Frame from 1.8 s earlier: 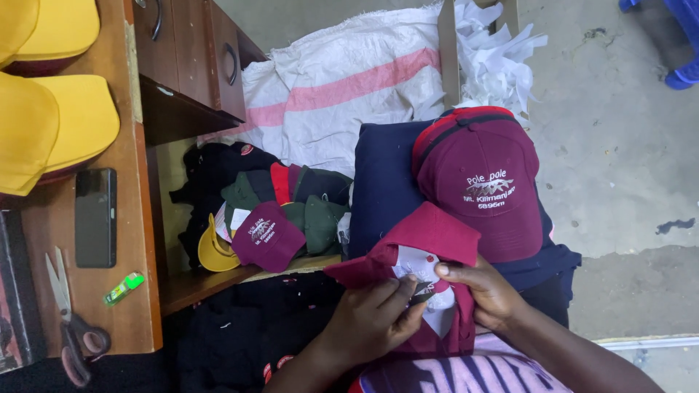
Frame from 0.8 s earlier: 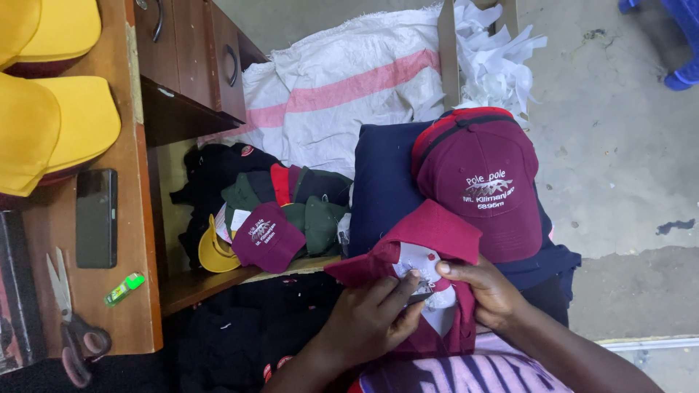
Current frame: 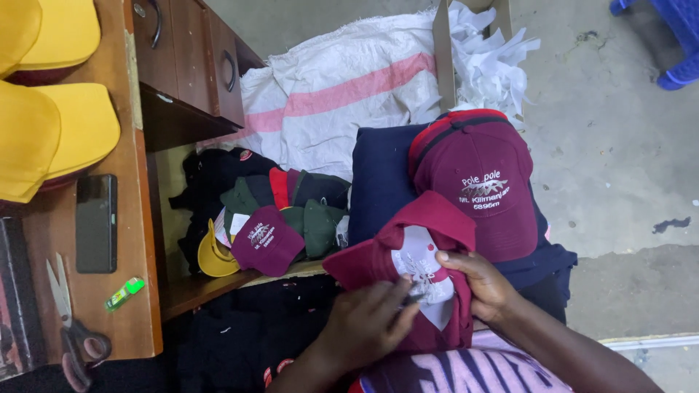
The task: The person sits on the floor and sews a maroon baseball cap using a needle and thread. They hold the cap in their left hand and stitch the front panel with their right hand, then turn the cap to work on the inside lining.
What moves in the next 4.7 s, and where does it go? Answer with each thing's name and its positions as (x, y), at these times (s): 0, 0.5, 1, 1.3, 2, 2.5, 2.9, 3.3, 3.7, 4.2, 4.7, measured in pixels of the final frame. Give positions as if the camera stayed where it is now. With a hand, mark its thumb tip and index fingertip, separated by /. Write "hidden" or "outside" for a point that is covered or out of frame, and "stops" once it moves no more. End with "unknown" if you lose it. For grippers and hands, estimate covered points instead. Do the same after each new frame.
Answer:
maroon embroidered baseball cap: (415, 260) (397, 275) (383, 266) (417, 236) (423, 224) (413, 227) (416, 227) (416, 229) (422, 228) stops
small purple thread snips: (413, 297) (327, 262) (344, 299) (415, 293) (395, 255) hidden hidden hidden (386, 264) hidden hidden
left hand: (418, 306)/(409, 278) (346, 291)/(354, 247) (357, 296)/(358, 259) (452, 317)/(439, 246) (399, 263)/(400, 228) (398, 279)/(392, 254) (397, 278)/(393, 253) (397, 278)/(393, 253) (388, 269)/(392, 248) stops
right hand: (437, 258)/(421, 254) (407, 256)/(411, 231) (402, 274)/(410, 229) (432, 303)/(395, 271) (472, 249)/(444, 210) (453, 255)/(423, 221) (460, 258)/(437, 216) (461, 260)/(434, 219) (487, 256)/(438, 214) (486, 249)/(436, 220) (492, 246)/(442, 227)

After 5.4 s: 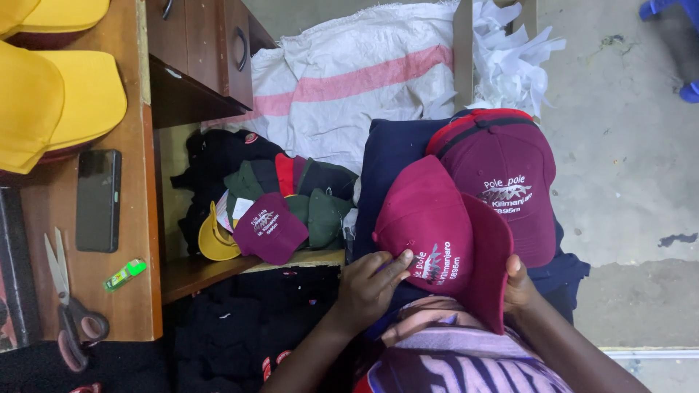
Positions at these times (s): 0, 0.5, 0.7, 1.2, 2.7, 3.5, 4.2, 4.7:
left hand: (406, 270)/(409, 254) (403, 269)/(407, 255) (405, 269)/(409, 254) (401, 271)/(410, 257) (403, 271)/(410, 260) (399, 275)/(408, 256) (398, 277)/(407, 262) (393, 279)/(402, 268)
right hand: (515, 250)/(465, 230) (517, 255)/(463, 236) (518, 257)/(465, 238) (519, 262)/(458, 240) (515, 253)/(467, 244) (521, 246)/(472, 235) (529, 252)/(485, 239) (515, 258)/(465, 241)

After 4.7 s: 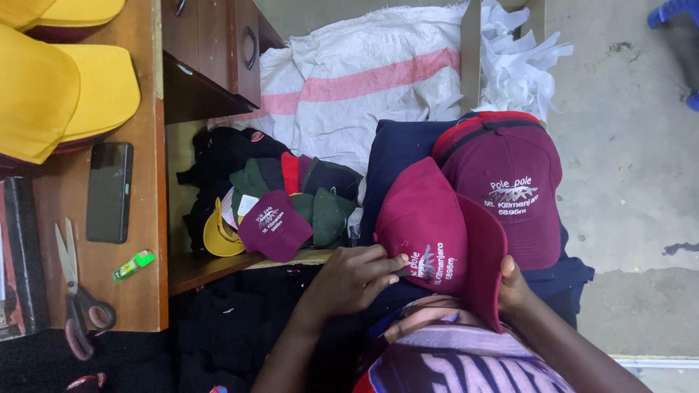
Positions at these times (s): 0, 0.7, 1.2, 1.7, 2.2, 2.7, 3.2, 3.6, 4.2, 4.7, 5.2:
left hand: (398, 276)/(406, 265) (403, 272)/(408, 265) (402, 268)/(409, 263) (403, 270)/(411, 252) (408, 273)/(414, 260) (403, 268)/(410, 252) (402, 269)/(409, 255) (405, 266)/(412, 245) (404, 265)/(411, 243) (398, 260)/(406, 241) (402, 268)/(409, 246)

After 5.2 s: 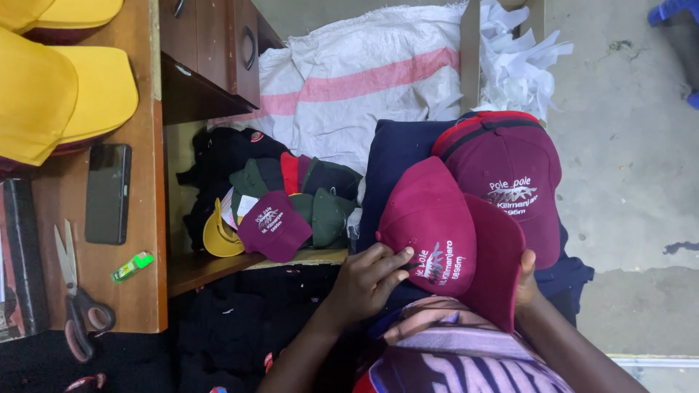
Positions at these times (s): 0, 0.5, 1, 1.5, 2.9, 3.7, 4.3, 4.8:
small purple thread snips: hidden hidden hidden hidden (393, 279) (384, 271) (386, 261) (407, 261)
left hand: (405, 271)/(412, 249) (406, 271)/(412, 250) (406, 273)/(417, 254) (406, 272)/(416, 254) (423, 285)/(409, 250) (409, 276)/(401, 276) (407, 269)/(407, 235) (408, 267)/(409, 243)

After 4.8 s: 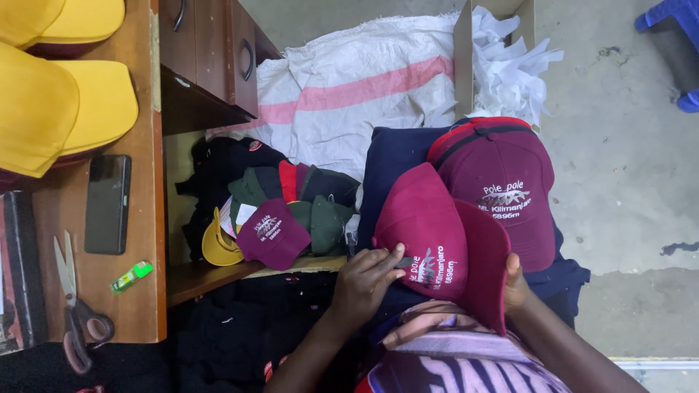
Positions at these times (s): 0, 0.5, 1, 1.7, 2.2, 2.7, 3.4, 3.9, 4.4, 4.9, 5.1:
maroon embroidered baseball cap: hidden (440, 236) (421, 239) (428, 241) (426, 241) (422, 241) (423, 239) stops
small purple thread snips: (402, 263) (393, 252) (383, 261) (369, 274) hidden hidden hidden hidden hidden (400, 268) (401, 267)
left hand: (403, 269)/(403, 245) (397, 259)/(397, 237) (428, 306)/(444, 283) (392, 280)/(402, 272) (396, 263)/(408, 235) (381, 256)/(369, 221) (400, 278)/(399, 254) stops

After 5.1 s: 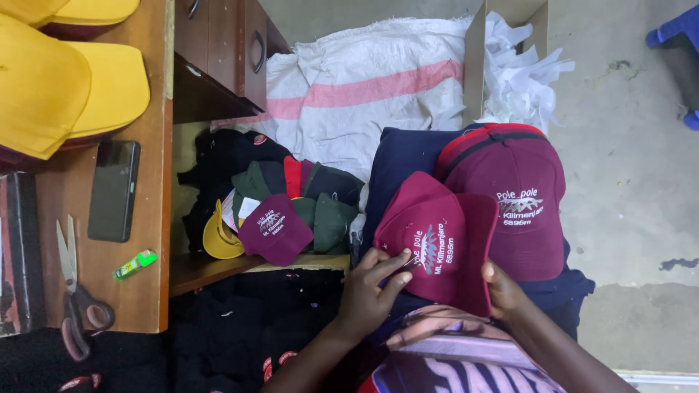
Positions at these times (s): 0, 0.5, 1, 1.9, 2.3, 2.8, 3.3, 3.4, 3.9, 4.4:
left hand: (407, 273)/(409, 249) (405, 275)/(410, 253) (407, 276)/(410, 253) (405, 271)/(410, 251) (406, 275)/(412, 252) (405, 276)/(412, 253) (409, 274)/(414, 260) (409, 274)/(413, 260) (413, 279)/(418, 265) (412, 280)/(418, 264)
right hand: (482, 268)/(450, 241) (468, 270)/(444, 233) (469, 269)/(441, 234) (478, 265)/(448, 235) (484, 261)/(455, 251) (483, 260)/(451, 248) (477, 260)/(447, 243) stops

